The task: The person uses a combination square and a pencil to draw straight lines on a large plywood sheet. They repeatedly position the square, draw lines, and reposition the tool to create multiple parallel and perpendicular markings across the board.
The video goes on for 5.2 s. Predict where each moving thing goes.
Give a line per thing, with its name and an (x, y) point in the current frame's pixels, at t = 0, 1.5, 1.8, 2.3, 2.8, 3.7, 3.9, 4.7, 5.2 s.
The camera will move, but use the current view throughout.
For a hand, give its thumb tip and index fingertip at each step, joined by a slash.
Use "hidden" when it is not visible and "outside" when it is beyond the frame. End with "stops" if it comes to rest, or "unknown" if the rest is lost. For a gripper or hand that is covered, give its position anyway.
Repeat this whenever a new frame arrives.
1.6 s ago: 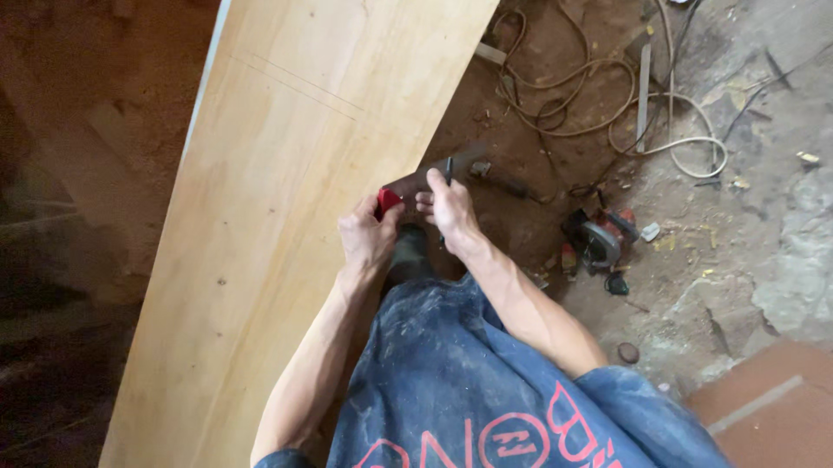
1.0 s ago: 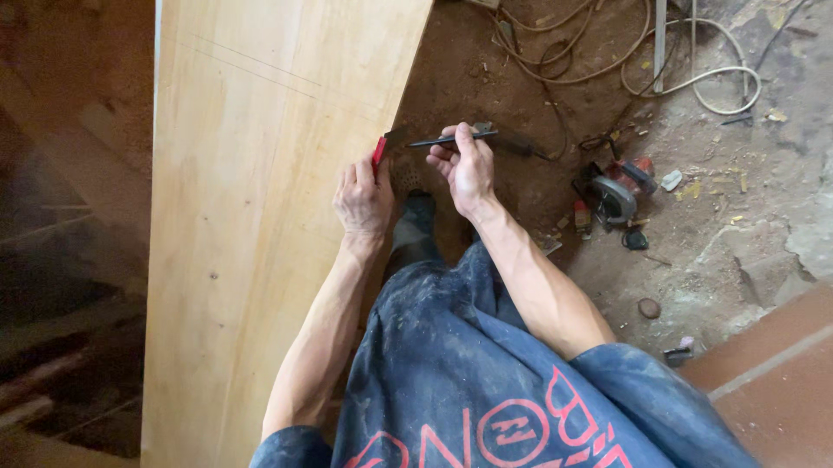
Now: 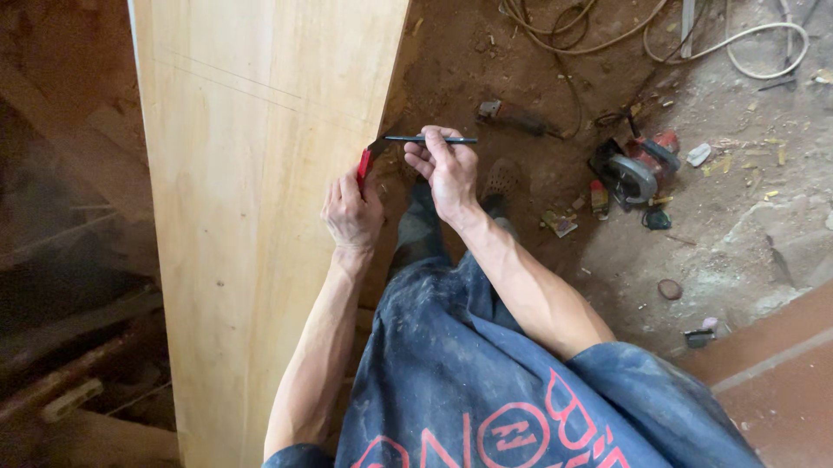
try square with red handle and steel blade: (372, 148) (375, 135) (377, 135) (382, 146) (311, 234) (183, 289) (172, 295) (162, 308) (183, 316)
black pencil: (431, 139) (437, 130) (437, 129) (447, 132) (337, 203) (226, 265) (234, 254) (230, 265) (215, 266)
left hand: (370, 173)/(361, 166) (373, 158)/(363, 154) (374, 158)/(363, 155) (374, 167)/(361, 164) (299, 249)/(293, 236) (162, 282)/(149, 271) (168, 287)/(149, 279) (154, 303)/(152, 295) (173, 312)/(177, 300)
right hand: (434, 132)/(428, 131) (444, 121)/(436, 122) (437, 121)/(431, 120) (462, 113)/(451, 122) (326, 205)/(332, 217) (214, 251)/(225, 259) (226, 241)/(233, 252) (216, 257)/(235, 259) (205, 258)/(217, 261)

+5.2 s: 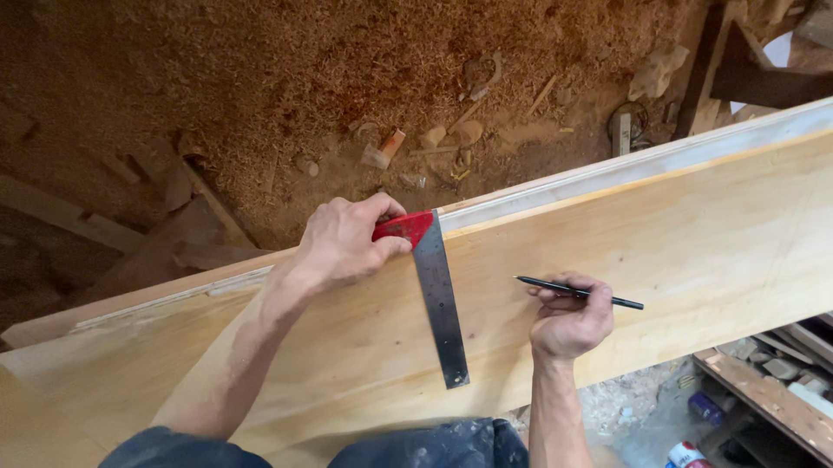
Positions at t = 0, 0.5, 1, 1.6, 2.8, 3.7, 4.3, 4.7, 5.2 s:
try square with red handle and steel blade: (435, 274) (437, 273) (437, 273) (436, 272) (438, 276) (451, 266) stops
black pencil: (581, 292) (492, 304) (491, 301) (487, 344) (509, 239) (507, 303) (503, 296) (499, 291) (511, 378)
left hand: (406, 246)/(398, 218) (408, 242)/(401, 216) (408, 241)/(398, 216) (406, 238)/(392, 208) (406, 237)/(396, 206) (423, 236)/(413, 212) (424, 237)/(412, 211) (422, 238)/(411, 210) (416, 229)/(403, 197)
right hand: (608, 292)/(574, 282) (486, 302)/(485, 286) (485, 298)/(485, 283) (481, 339)/(481, 331) (500, 233)/(496, 225) (502, 298)/(502, 287) (498, 293)/(498, 281) (494, 286)/(494, 275) (502, 372)/(503, 366)

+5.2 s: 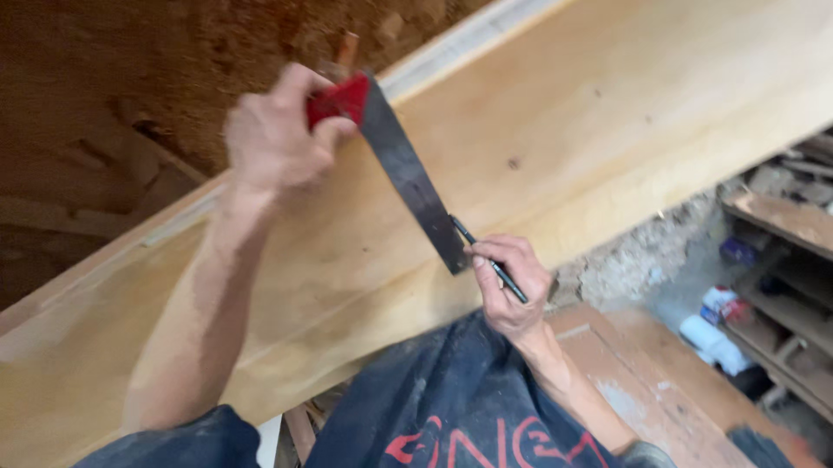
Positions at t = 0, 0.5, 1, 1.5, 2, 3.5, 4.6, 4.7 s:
try square with red handle and steel blade: (400, 156) (394, 150) (381, 128) (458, 277) (450, 270) (449, 270) (461, 264) (462, 265)
black pencil: (488, 259) (510, 291) (569, 212) (507, 297) (495, 297) (500, 305) (537, 326) (536, 324)
left hand: (349, 124)/(322, 88) (344, 116)/(317, 80) (306, 159)/(273, 149) (469, 329)/(472, 328) (444, 327)/(463, 300) (448, 331)/(466, 302) (456, 324)/(472, 294) (456, 324)/(473, 295)
right hand: (479, 255)/(478, 248) (499, 281)/(498, 280) (562, 205)/(521, 202) (478, 300)/(489, 307) (469, 295)/(481, 309) (496, 307)/(495, 298) (539, 325)/(532, 314) (538, 324)/(531, 313)

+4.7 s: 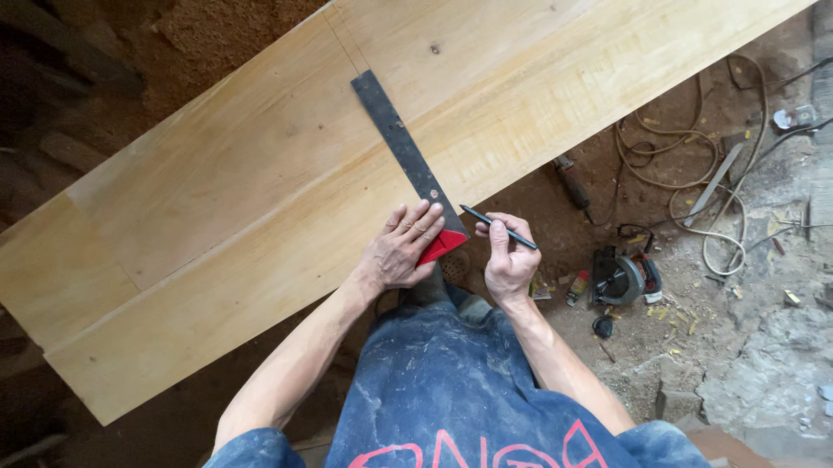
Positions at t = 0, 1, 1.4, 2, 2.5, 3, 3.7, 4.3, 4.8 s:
try square with red handle and steel blade: (424, 181) (419, 178) (424, 202) (456, 233) (443, 225) (439, 227) (436, 225) (435, 226) (446, 221)
black pencil: (498, 227) (462, 203) (533, 267) (556, 281) (494, 273) (473, 259) (471, 252) (496, 250) (492, 256)
left hand: (431, 265)/(440, 218) (430, 263)/(440, 217) (418, 259)/(433, 234) (430, 234)/(424, 224) (421, 239)/(421, 231) (417, 242)/(418, 231) (418, 240)/(414, 233) (419, 240)/(416, 234) (427, 235)/(423, 228)
right hand: (497, 222)/(492, 216) (458, 199)/(457, 193) (530, 261)/(526, 256) (565, 277)/(557, 269) (504, 267)/(495, 262) (487, 258)/(477, 253) (482, 251)/(473, 246) (507, 244)/(493, 241) (505, 253)/(492, 249)

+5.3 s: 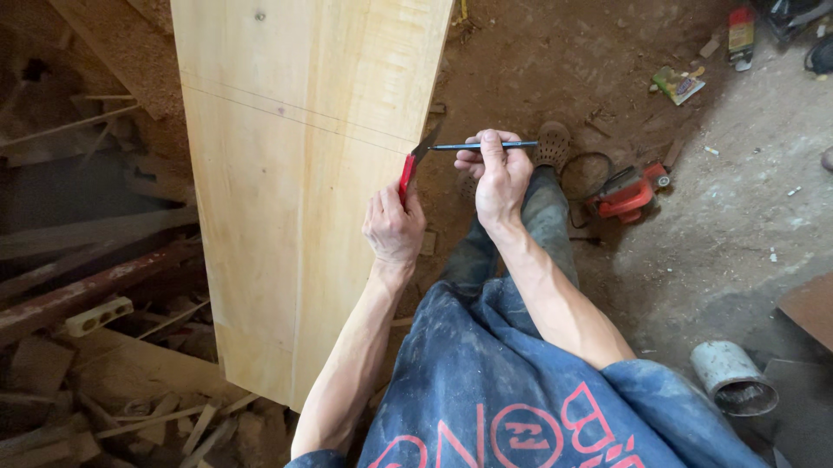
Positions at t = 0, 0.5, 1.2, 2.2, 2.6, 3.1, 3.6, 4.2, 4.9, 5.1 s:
try square with red handle and steel blade: (418, 152) (418, 153) (405, 235) (338, 307) (266, 308) (238, 319) (223, 324) (231, 331) (236, 326) (238, 325)
black pencil: (484, 146) (473, 142) (460, 221) (368, 284) (298, 283) (230, 295) (230, 301) (225, 305) (221, 327) (220, 329)
left hand: (411, 180)/(401, 180) (412, 180)/(402, 180) (396, 260)/(386, 254) (327, 325)/(326, 316) (234, 317)/(234, 305) (220, 315)/(227, 302) (209, 323)/(216, 310) (218, 329)/(225, 317) (224, 325)/(227, 311) (225, 323)/(229, 311)
right hand: (493, 133)/(482, 137) (477, 129)/(470, 132) (451, 209)/(450, 229) (360, 292)/(376, 295) (291, 287)/(304, 292) (216, 287)/(233, 290) (222, 296)/(232, 295) (220, 302)/(227, 299) (223, 329)/(220, 324) (222, 331)/(219, 324)

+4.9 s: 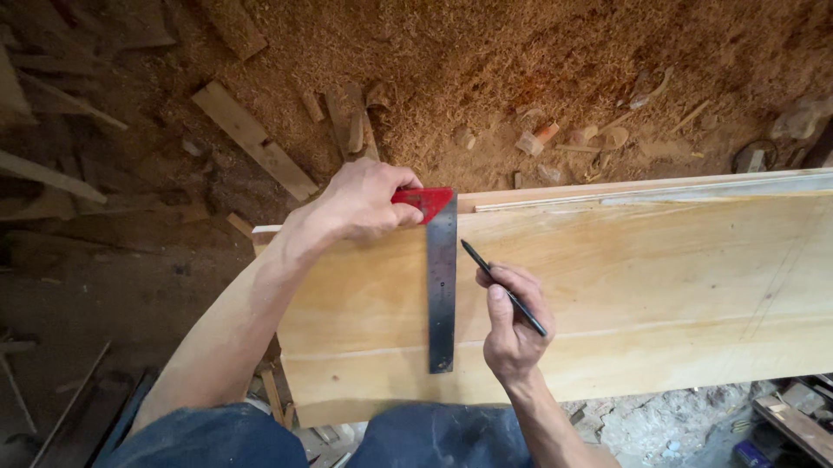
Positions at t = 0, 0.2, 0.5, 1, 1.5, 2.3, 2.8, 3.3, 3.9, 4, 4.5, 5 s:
black pencil: (504, 287) (497, 284) (502, 282) (503, 281) (500, 280) (487, 276) (476, 416) (495, 196) (518, 292) (509, 291) (486, 284) (471, 287)
left hand: (417, 219)/(419, 195) (417, 218)/(417, 197) (416, 219)/(418, 197) (414, 220)/(418, 197) (412, 220)/(417, 196) (413, 218)/(417, 193) (411, 209)/(412, 183) (411, 211)/(415, 183) (399, 220)/(405, 198) stops
right hand: (498, 288)/(497, 273) (489, 284)/(490, 268) (495, 282)/(496, 266) (496, 280)/(497, 264) (493, 281)/(494, 264) (479, 273)/(479, 259) (470, 411)/(467, 400) (482, 198)/(482, 187) (514, 287)/(512, 277) (502, 285)/(501, 274) (480, 282)/(481, 269) (462, 285)/(464, 275)

